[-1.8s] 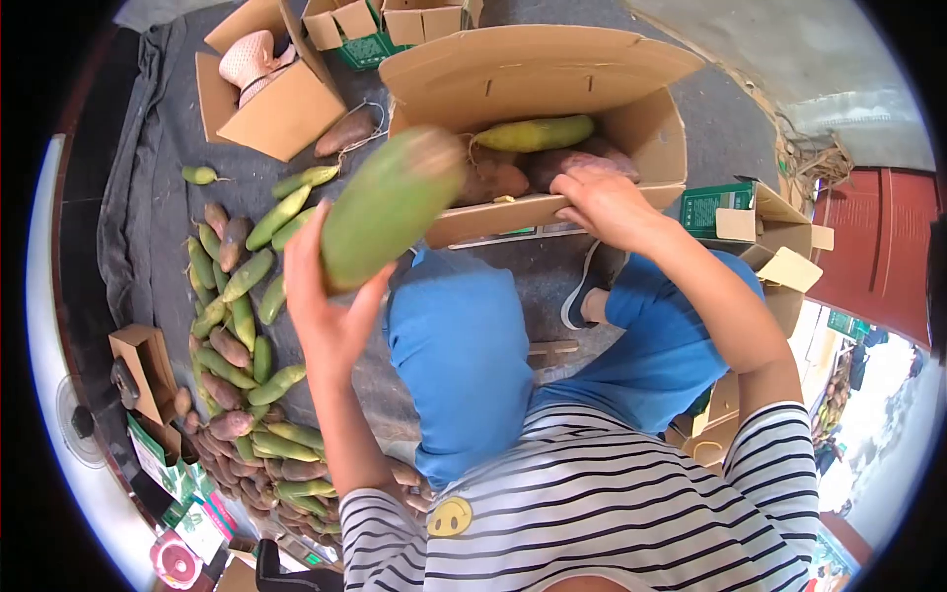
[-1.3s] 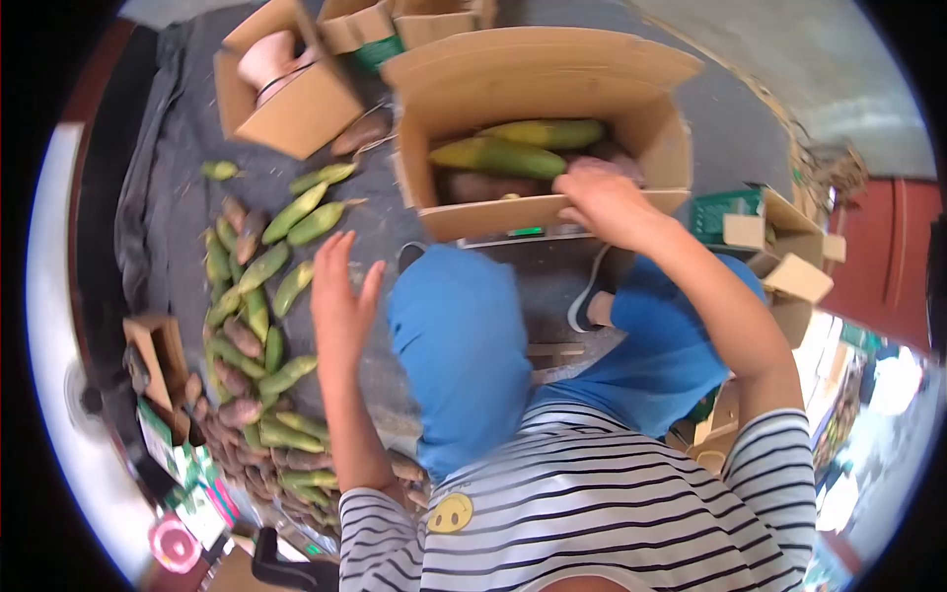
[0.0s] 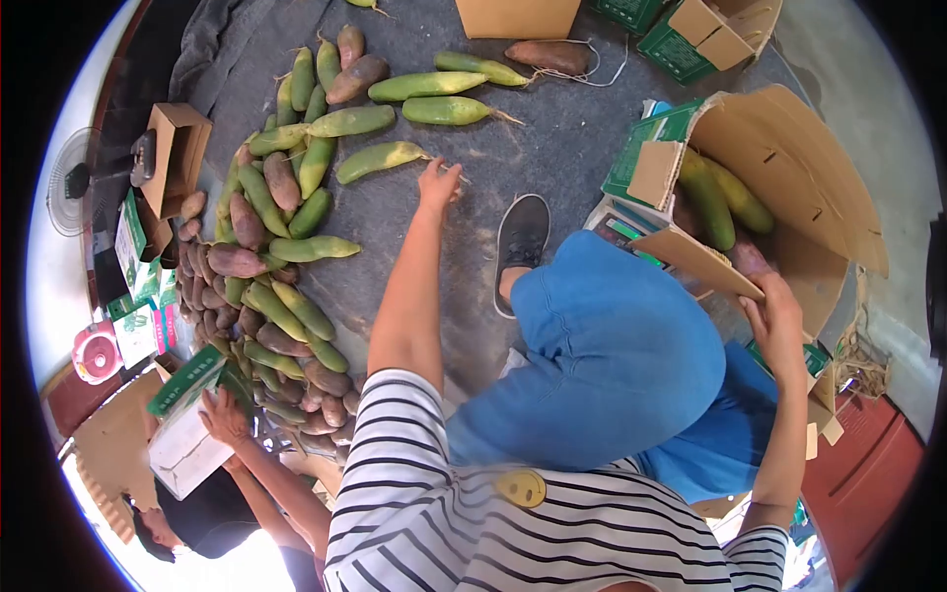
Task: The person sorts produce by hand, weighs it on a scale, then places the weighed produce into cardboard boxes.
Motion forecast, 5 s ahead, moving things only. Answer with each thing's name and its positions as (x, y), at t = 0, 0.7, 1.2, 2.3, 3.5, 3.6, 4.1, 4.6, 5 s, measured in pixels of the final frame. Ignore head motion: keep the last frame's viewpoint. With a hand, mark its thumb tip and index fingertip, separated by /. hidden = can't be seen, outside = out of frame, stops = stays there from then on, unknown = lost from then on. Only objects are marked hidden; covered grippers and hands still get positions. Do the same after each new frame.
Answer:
green radish with long root: (379, 158) (435, 211) (491, 212) (767, 241) stops
large green cardboard produce box with long flaps: (732, 207) (730, 212) (738, 209) (784, 248) (792, 259) (793, 253) (752, 220) (813, 260) (843, 302)
left hand: (458, 168)/(441, 159) (456, 266)/(449, 272) (498, 244)/(471, 221) (824, 333)/(867, 289) (871, 239)/(890, 202) (869, 230)/(888, 194) (898, 258)/(913, 216) (885, 232)/(916, 189) (899, 248)/(911, 204)
right hand: (747, 299)/(755, 283) (747, 298)/(754, 281) (747, 300)/(755, 283) (754, 325)/(771, 311) (778, 332)/(786, 333) (773, 332)/(781, 333) (761, 324)/(770, 309) (804, 322)/(808, 323) (859, 331)/(852, 347)

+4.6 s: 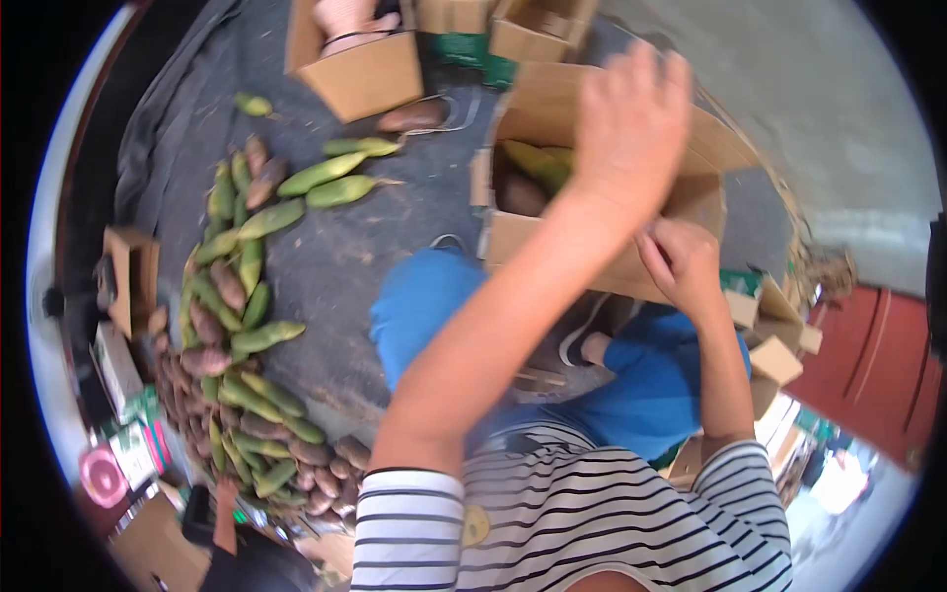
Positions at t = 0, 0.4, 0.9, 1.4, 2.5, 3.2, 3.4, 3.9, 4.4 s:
large green cardboard produce box with long flaps: (607, 185) (658, 202) (668, 232) (654, 240) (643, 233) (652, 231) (654, 232) (646, 227) (678, 240)
left hand: (673, 120)/(674, 58) (691, 122)/(681, 76) (673, 106)/(688, 62) (656, 131)/(650, 76) (634, 186)/(625, 142) (647, 203)/(637, 164) (653, 201)/(649, 163) (650, 198)/(649, 160) (676, 161)/(695, 117)
right hand: (643, 241)/(651, 240) (715, 221)/(721, 240) (707, 238)/(712, 244) (661, 270)/(671, 270) (674, 271)/(678, 270) (679, 271)/(683, 269) (674, 273)/(678, 273) (748, 284)/(752, 267) (689, 358)/(701, 344)

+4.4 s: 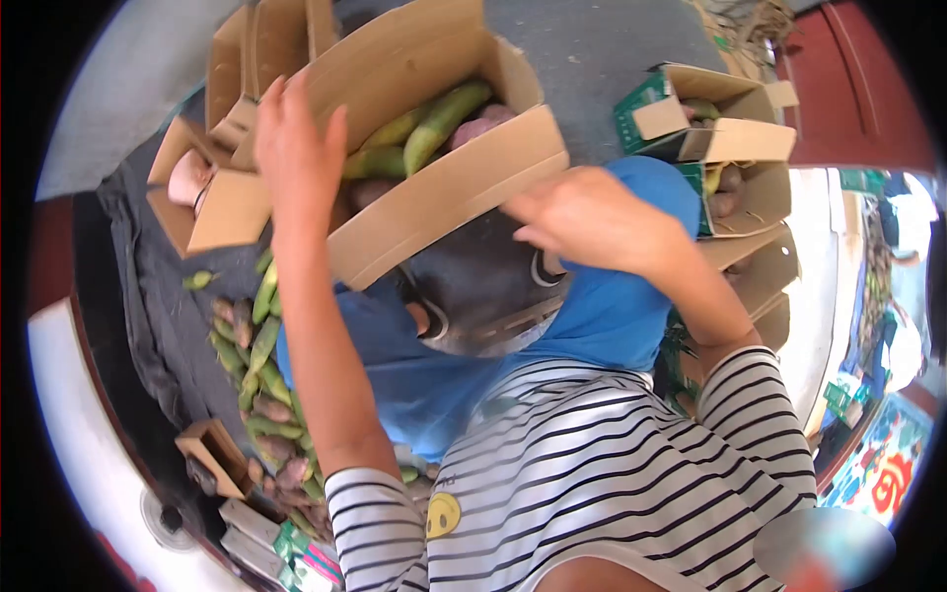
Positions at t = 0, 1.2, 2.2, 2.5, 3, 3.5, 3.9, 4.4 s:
large green cardboard produce box with long flaps: (414, 145) (405, 132) (401, 138) (388, 148) (377, 157) (350, 154) (363, 149) (371, 143)
left hand: (333, 106)/(300, 70) (303, 109)/(272, 85) (295, 121)/(262, 89) (274, 138)/(244, 110) (251, 138)/(226, 119) (226, 139)/(210, 131) (242, 128)/(223, 119) (263, 126)/(242, 110)
right hand: (538, 233)/(538, 208) (451, 249)/(439, 237) (476, 243)/(482, 229) (495, 284)/(493, 261) (455, 207)/(451, 214) (414, 137)/(431, 172) (432, 155)/(430, 186) (430, 149)/(430, 173)

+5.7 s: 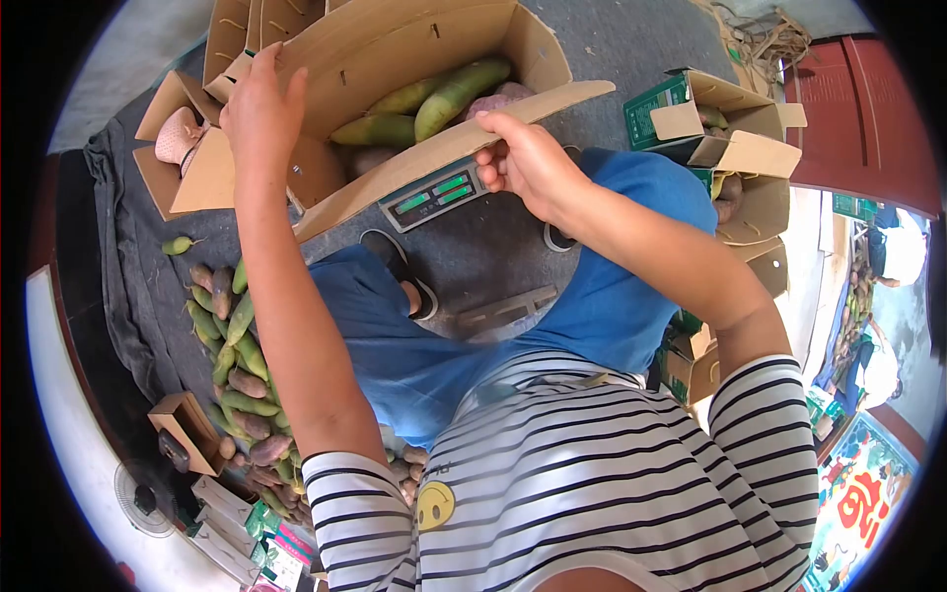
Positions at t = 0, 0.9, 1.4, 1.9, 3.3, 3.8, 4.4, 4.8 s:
large green cardboard produce box with long flaps: (422, 111) (427, 110) (427, 111) (426, 110) (404, 90) (453, 88) (440, 110) (439, 110)
green and white carton with yellow handles: hidden hidden hidden hidden (771, 192) (771, 192) (748, 210) (783, 43)
left hand: (296, 68)/(272, 45) (295, 64)/(270, 38) (297, 62)/(271, 36) (306, 57)/(281, 31) (312, 59)/(303, 52) (324, 62)/(311, 53) (324, 69)/(309, 60) (348, 90)/(337, 77)
right hand: (481, 116)/(474, 142) (482, 111)/(475, 149) (478, 110)/(476, 150) (482, 122)/(476, 151) (471, 117)/(470, 142) (464, 114)/(459, 153) (807, 276)/(796, 268) (856, 100)/(845, 91)

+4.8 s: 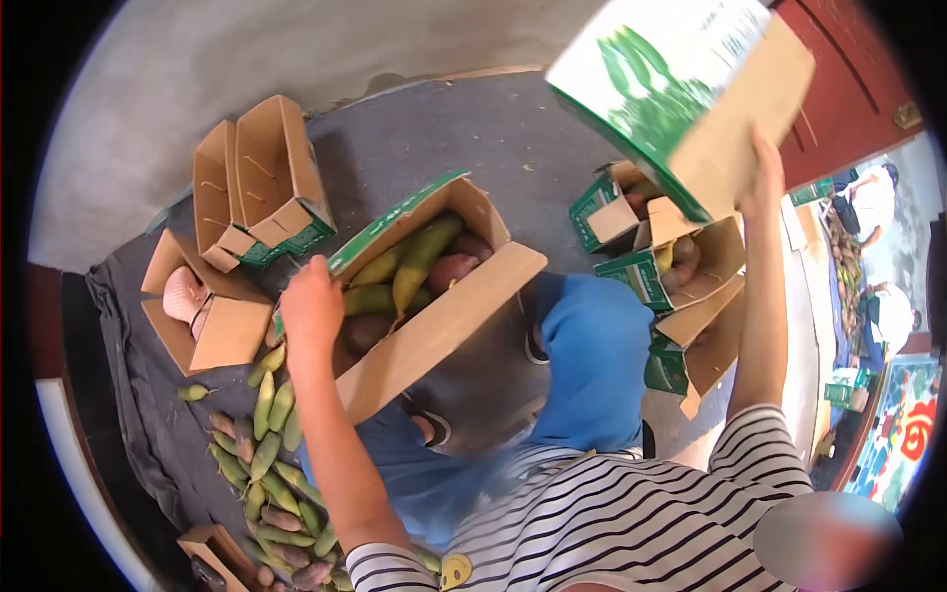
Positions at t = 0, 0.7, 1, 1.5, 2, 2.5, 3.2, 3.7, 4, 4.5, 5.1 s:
large green cardboard produce box with long flaps: (407, 289) (385, 296) (370, 300) (409, 291) (423, 283) (415, 285) (415, 285) (403, 282) (395, 281) (388, 289) (412, 286)
green and white carton with yellow handles: (681, 104) (384, 99) (351, 131) stops
green and white carton with yellow handles: hidden hidden hidden hidden (872, 313) (734, 231) (703, 239) (497, 70) (443, 93) (399, 112) (409, 111)
left hand: (333, 283)/(322, 273) (337, 290)/(331, 265) (339, 287)/(331, 265) (329, 280)/(330, 262) (334, 278)/(331, 255) (332, 275)/(327, 256) (335, 279)/(328, 261) (329, 279)/(330, 263) (336, 280)/(327, 261) (338, 277)/(326, 260) (323, 271)/(310, 244)
right hand: (753, 131)/(743, 125) (338, 98)/(350, 95) (323, 166)/(320, 150) (299, 186)/(296, 181) (413, 372)/(412, 341) (769, 227)/(793, 205) (768, 278)/(762, 267) (517, 69)/(527, 65) (422, 94)/(431, 87) (400, 136)/(388, 127) (436, 370)/(418, 343)

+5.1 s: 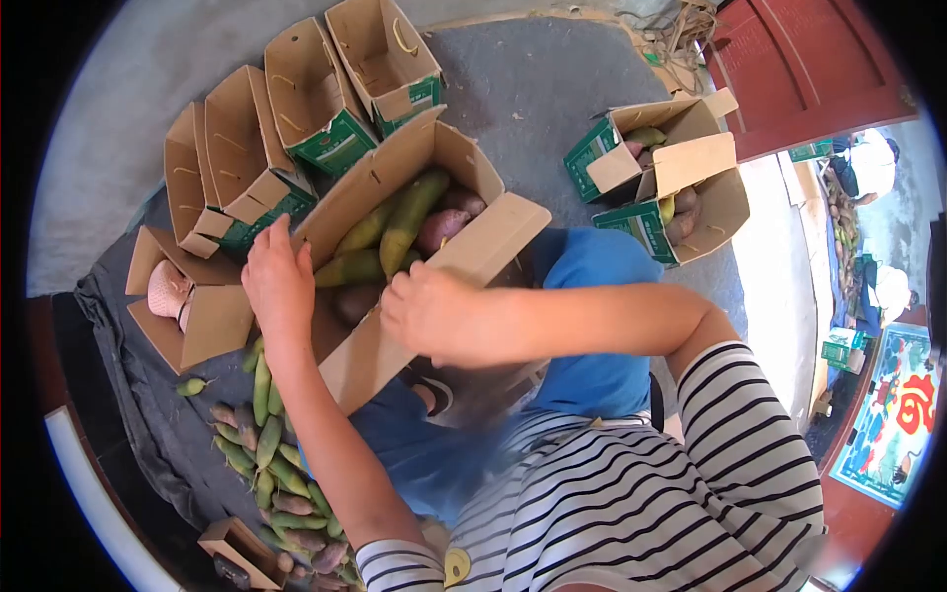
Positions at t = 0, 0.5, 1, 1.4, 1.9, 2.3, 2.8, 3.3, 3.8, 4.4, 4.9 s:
large green cardboard produce box with long flaps: (400, 252) (339, 280) (335, 290) (334, 290) (384, 244) (405, 251) (402, 250) (383, 259) (394, 236) (380, 231) (402, 244)
green and white carton with loose end flap: hidden hidden hidden hidden (795, 294) (795, 294) (728, 177) (665, 13) (491, 13) (470, 45) (482, 38)
right hand: (433, 345)/(411, 316) (419, 287)/(398, 279) (419, 301)/(398, 293) (419, 303)/(395, 296) (426, 336)/(412, 291) (833, 187)/(846, 183) (755, 220)/(736, 215) (705, 91)/(706, 79) (488, 54)/(492, 46) (462, 87)/(461, 67) (497, 306)/(470, 275)

